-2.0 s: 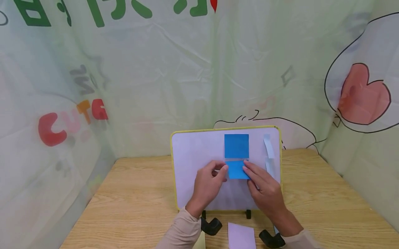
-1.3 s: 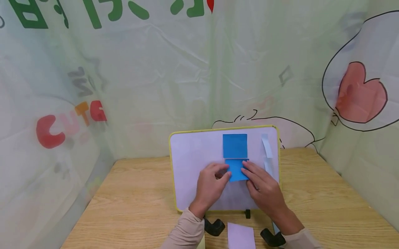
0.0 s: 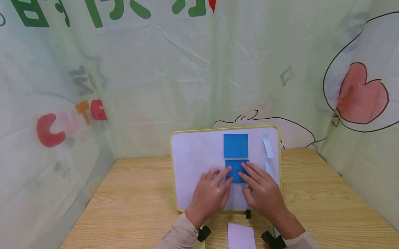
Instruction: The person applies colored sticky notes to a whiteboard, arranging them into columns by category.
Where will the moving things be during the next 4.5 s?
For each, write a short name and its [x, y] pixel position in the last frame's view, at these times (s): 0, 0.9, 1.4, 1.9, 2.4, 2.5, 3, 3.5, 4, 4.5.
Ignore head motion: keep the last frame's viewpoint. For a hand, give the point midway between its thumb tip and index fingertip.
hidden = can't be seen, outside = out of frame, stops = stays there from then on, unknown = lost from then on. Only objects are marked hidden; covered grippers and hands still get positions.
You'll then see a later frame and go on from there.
left hand: [240, 182] [237, 187] stops
right hand: [252, 178] [241, 173] [249, 171] [236, 171] [244, 169] [246, 169] [236, 171] [241, 171] [248, 170] [256, 169]

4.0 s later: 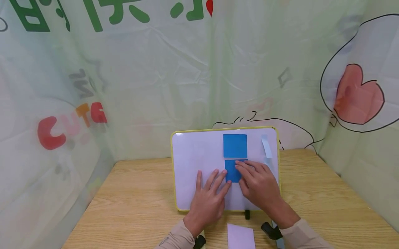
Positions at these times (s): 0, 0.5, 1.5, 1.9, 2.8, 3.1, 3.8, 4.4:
yellow sticky note pad: [201, 239] [201, 239] [201, 239] [201, 239] [201, 239] [201, 239] [201, 239] [184, 242]
left hand: [236, 189] [237, 190] [225, 199] [206, 207] [198, 226] [199, 229] [197, 235] [197, 233]
right hand: [247, 170] [254, 170] [250, 174] [231, 187] [202, 240] [203, 242] [203, 236] [200, 234]

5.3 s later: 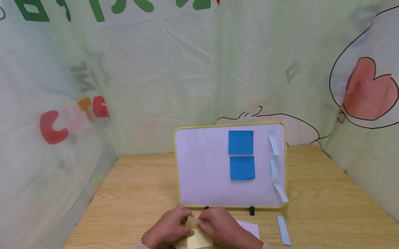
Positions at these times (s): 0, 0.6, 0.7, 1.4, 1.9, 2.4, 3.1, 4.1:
yellow sticky note: [194, 223] [200, 217] [200, 217] [208, 211] [209, 206] [211, 201] [208, 175] [207, 153]
left hand: [202, 228] [200, 227] [200, 227] [201, 228] [201, 228] [201, 229] [202, 217] [209, 169]
right hand: [205, 225] [210, 218] [211, 217] [219, 210] [220, 205] [222, 201] [221, 176] [222, 159]

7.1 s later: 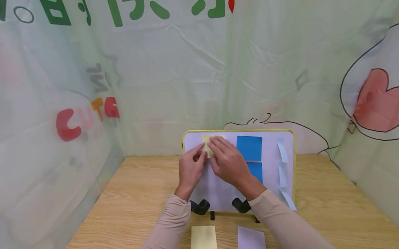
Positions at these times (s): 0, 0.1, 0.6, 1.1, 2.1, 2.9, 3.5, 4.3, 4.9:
left hand: [215, 147] [215, 147] [214, 147] [214, 147] [215, 147] [214, 147] [214, 148] [215, 169] [210, 197]
right hand: [218, 149] [218, 149] [215, 148] [230, 147] [216, 147] [222, 148] [227, 146] [233, 155] [224, 184]

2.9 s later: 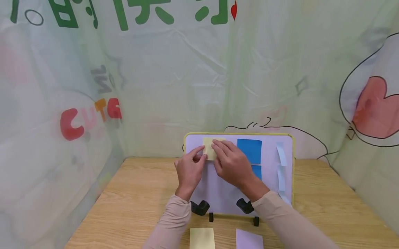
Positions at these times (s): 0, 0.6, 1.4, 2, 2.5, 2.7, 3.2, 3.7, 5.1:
left hand: [215, 149] [215, 150] [215, 171] [209, 199] [209, 210] [206, 213] [203, 221] [201, 226] [206, 233]
right hand: [222, 150] [227, 149] [233, 157] [224, 186] [211, 217] [209, 229] [209, 248] [210, 245] [209, 234]

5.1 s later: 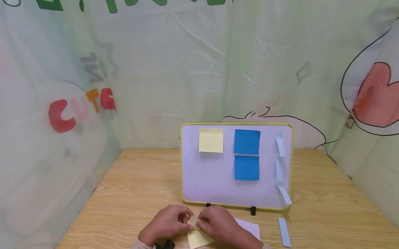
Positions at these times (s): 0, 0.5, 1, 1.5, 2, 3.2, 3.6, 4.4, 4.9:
yellow sticky note: [195, 223] [196, 221] [198, 218] [201, 214] [201, 212] [207, 209] [208, 208] [212, 203] [216, 196]
right hand: [206, 224] [209, 223] [210, 218] [213, 212] [215, 210] [220, 205] [221, 204] [226, 198] [229, 193]

